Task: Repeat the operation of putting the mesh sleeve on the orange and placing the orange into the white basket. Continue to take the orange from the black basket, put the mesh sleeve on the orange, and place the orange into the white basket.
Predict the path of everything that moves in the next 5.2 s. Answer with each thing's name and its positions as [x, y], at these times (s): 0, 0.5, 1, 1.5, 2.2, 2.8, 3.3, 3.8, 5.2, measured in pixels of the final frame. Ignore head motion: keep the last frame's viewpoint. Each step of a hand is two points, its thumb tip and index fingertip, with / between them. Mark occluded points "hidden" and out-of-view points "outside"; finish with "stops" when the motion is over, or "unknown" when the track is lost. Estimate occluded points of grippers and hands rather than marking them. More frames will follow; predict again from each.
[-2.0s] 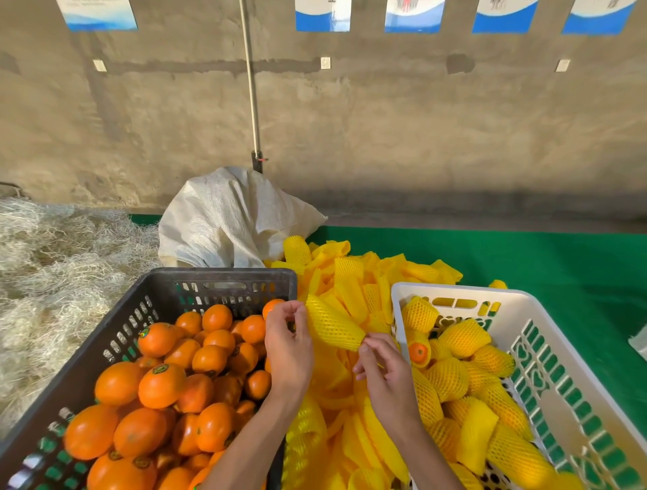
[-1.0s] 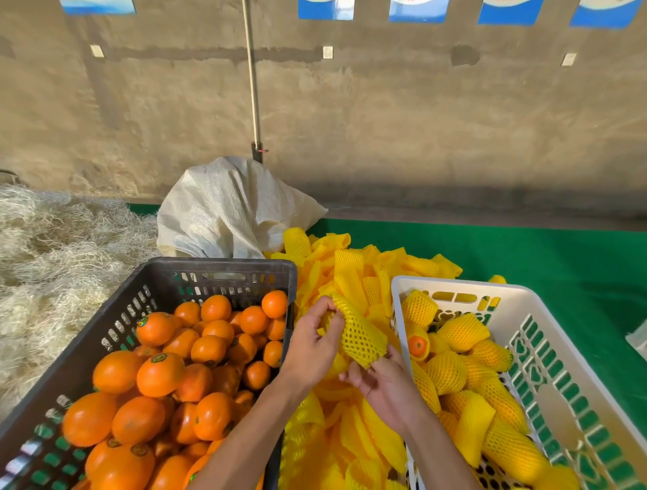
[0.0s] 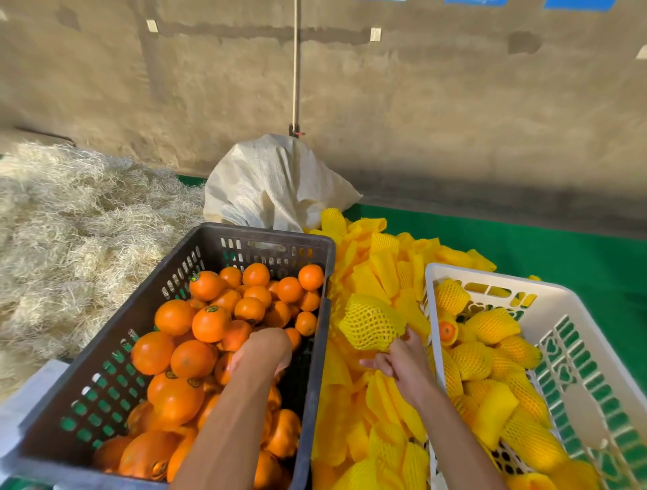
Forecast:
yellow mesh sleeve: [371, 323] [374, 317] [377, 308] [384, 320] [389, 324] [401, 315] [390, 318] [397, 314] [484, 381]
orange: hidden [326, 273] [343, 279] [359, 293] [363, 299] [370, 311] [388, 317] [396, 313] hidden
left hand: [294, 361]/[289, 345] [348, 278]/[336, 255] [353, 272]/[340, 270] [354, 279]/[363, 286] [370, 292]/[372, 297] [377, 286]/[375, 300] [402, 328]/[385, 294] [405, 311]/[394, 301] [313, 364]/[304, 354]
right hand: [382, 339]/[372, 319] [371, 328]/[374, 311] [370, 315]/[378, 298] [373, 318]/[377, 299] [381, 319]/[368, 312] [398, 316]/[392, 298] [388, 316]/[388, 298] [408, 305]/[386, 296] [369, 358]/[366, 335]

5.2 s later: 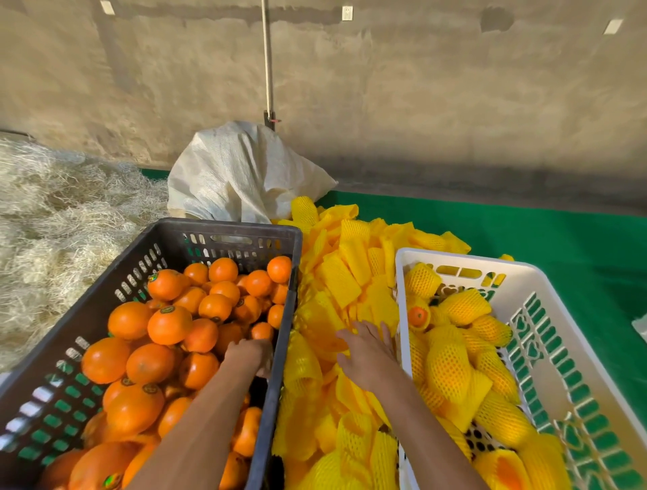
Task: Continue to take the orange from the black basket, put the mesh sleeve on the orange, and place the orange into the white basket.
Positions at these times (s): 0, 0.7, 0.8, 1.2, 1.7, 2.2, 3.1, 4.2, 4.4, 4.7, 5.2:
yellow mesh sleeve: [323, 317] [332, 304] [333, 299] [354, 290] [357, 297] [361, 294] [374, 300] [363, 311] [370, 316] [384, 311] [366, 310]
orange: hidden hidden hidden [340, 292] [329, 297] [330, 296] [345, 306] hidden hidden hidden [370, 316]
left hand: [282, 358]/[275, 349] [256, 296]/[258, 297] [261, 266]/[262, 257] [335, 279]/[344, 266] [353, 302]/[342, 288] [346, 303]/[339, 285] [363, 318]/[363, 301] [353, 276]/[356, 277] [348, 293]/[364, 292] [375, 296]/[372, 298] [360, 280]/[367, 295]
right hand: [338, 348]/[336, 326] [331, 327]/[329, 308] [334, 319]/[335, 300] [351, 301]/[355, 285] [363, 296]/[373, 280] [361, 307]/[356, 320] [367, 310]/[353, 299] [349, 311]/[342, 304] [362, 309]/[352, 296] [379, 301]/[351, 301] [372, 303]/[348, 306]

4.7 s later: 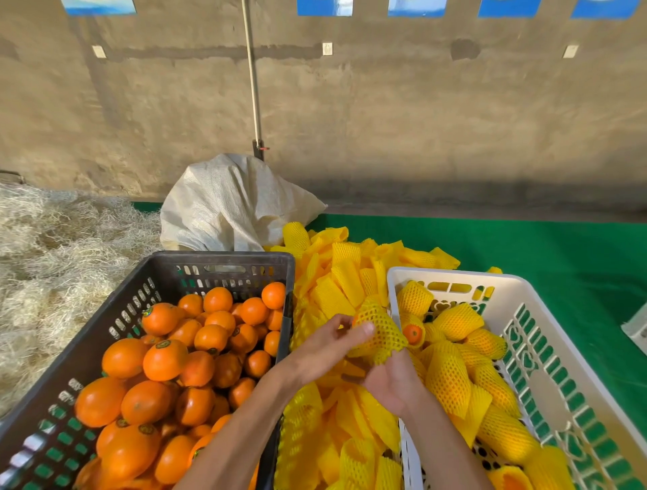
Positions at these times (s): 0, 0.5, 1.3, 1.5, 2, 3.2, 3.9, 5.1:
yellow mesh sleeve: [378, 331] [361, 332] [374, 319] [410, 315] [428, 355] stops
orange: hidden [364, 337] [374, 322] hidden hidden hidden hidden hidden
yellow mesh sleeve: hidden hidden hidden hidden hidden [351, 356] [330, 335] [359, 314]
orange: hidden hidden hidden hidden hidden hidden [273, 288] [323, 286]
left hand: [367, 318]/[365, 320] [352, 303]/[361, 317] [349, 302]/[345, 308] [289, 291]/[296, 285] [273, 382]/[271, 364] [266, 380]/[267, 363] [289, 288]/[263, 274] [319, 270]/[326, 290]
right hand: [372, 323]/[345, 323] [366, 324]/[343, 328] [357, 329]/[386, 297] [390, 329]/[420, 296] [366, 368]/[364, 361] [339, 359]/[343, 358] [347, 339]/[340, 334] [348, 325]/[330, 305]

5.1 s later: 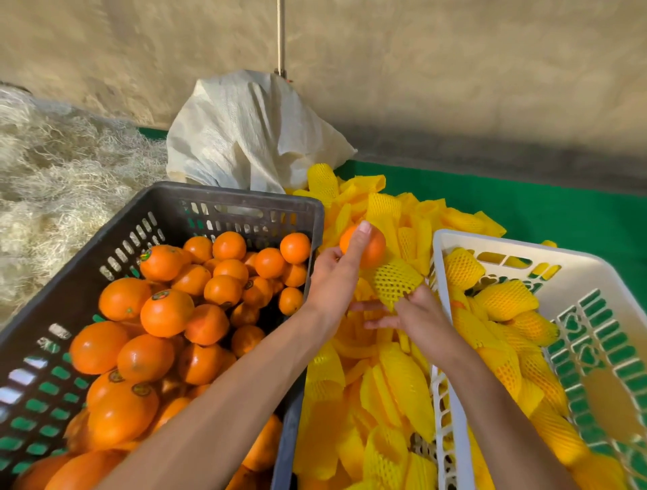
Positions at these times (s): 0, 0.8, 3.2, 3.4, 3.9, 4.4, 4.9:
yellow mesh sleeve: [395, 281] [390, 270] [560, 362] stops
yellow mesh sleeve: hidden hidden [328, 355] [334, 332] [403, 265] [422, 279] [414, 276]
orange: hidden hidden hidden [303, 225] [352, 246] [407, 280] [392, 266]
left hand: [364, 224]/[364, 250] [383, 275]/[364, 243] [283, 290]/[287, 264] [318, 236]/[307, 198] [358, 237]/[363, 213] [425, 287]/[410, 266] [412, 265]/[397, 263]
right hand: [386, 295]/[367, 268] [383, 287]/[384, 275] [322, 387]/[329, 338] [344, 339]/[336, 322] [412, 271]/[426, 274] [405, 277]/[417, 262] [405, 268]/[405, 254]

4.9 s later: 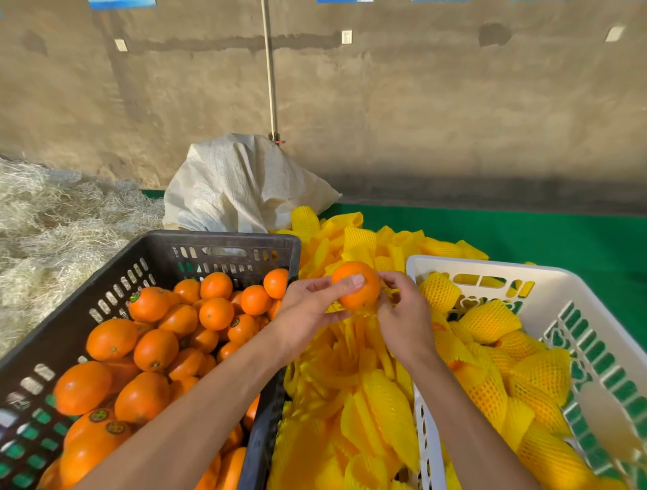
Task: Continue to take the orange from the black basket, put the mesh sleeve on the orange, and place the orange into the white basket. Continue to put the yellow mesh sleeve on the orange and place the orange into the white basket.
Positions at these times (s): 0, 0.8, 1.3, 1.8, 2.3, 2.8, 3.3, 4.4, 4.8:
yellow mesh sleeve: [381, 296] [335, 279] [348, 275] [409, 279] [526, 342] stops
orange: [355, 285] [332, 286] [344, 290] [410, 283] [533, 345] stops
yellow mesh sleeve: hidden hidden hidden hidden hidden [334, 376] [314, 314] [361, 295] [373, 290]
orange with stickers: hidden hidden hidden hidden hidden hidden [264, 293] [339, 280] [339, 280]
left hand: [367, 280]/[361, 283] [335, 286]/[331, 263] [351, 280]/[329, 274] [370, 302]/[373, 272] [279, 264]/[285, 250] [279, 371]/[271, 338] [271, 295]/[243, 288] [334, 251]/[353, 264] [341, 269]/[345, 284]
right hand: [372, 289]/[372, 275] [340, 301]/[358, 266] [363, 285]/[373, 263] [409, 273]/[395, 277] [350, 307]/[340, 311] [345, 385]/[348, 392] [323, 318]/[326, 312] [355, 285]/[351, 272] [367, 286]/[368, 286]

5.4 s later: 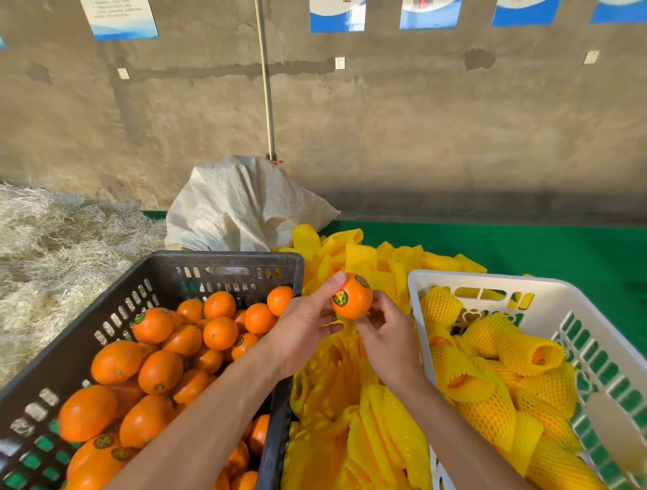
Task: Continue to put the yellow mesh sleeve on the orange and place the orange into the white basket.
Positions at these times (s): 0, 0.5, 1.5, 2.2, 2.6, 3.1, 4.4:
yellow mesh sleeve: [372, 309] [378, 293] [363, 299] [364, 293] [360, 293] [350, 289] [486, 345]
orange with stickers: [352, 296] [350, 308] [352, 319] [346, 312] [343, 308] [339, 302] [492, 342]
left hand: [343, 279]/[354, 289] [373, 298]/[341, 307] [381, 332]/[362, 289] [355, 289]/[349, 290] [360, 296]/[339, 289] [353, 301]/[339, 277] [279, 300]/[286, 302]
right hand: [349, 308]/[352, 294] [380, 282]/[378, 279] [372, 294]/[375, 294] [365, 306]/[360, 302] [381, 292]/[380, 282] [362, 310]/[367, 284] [362, 383]/[354, 349]

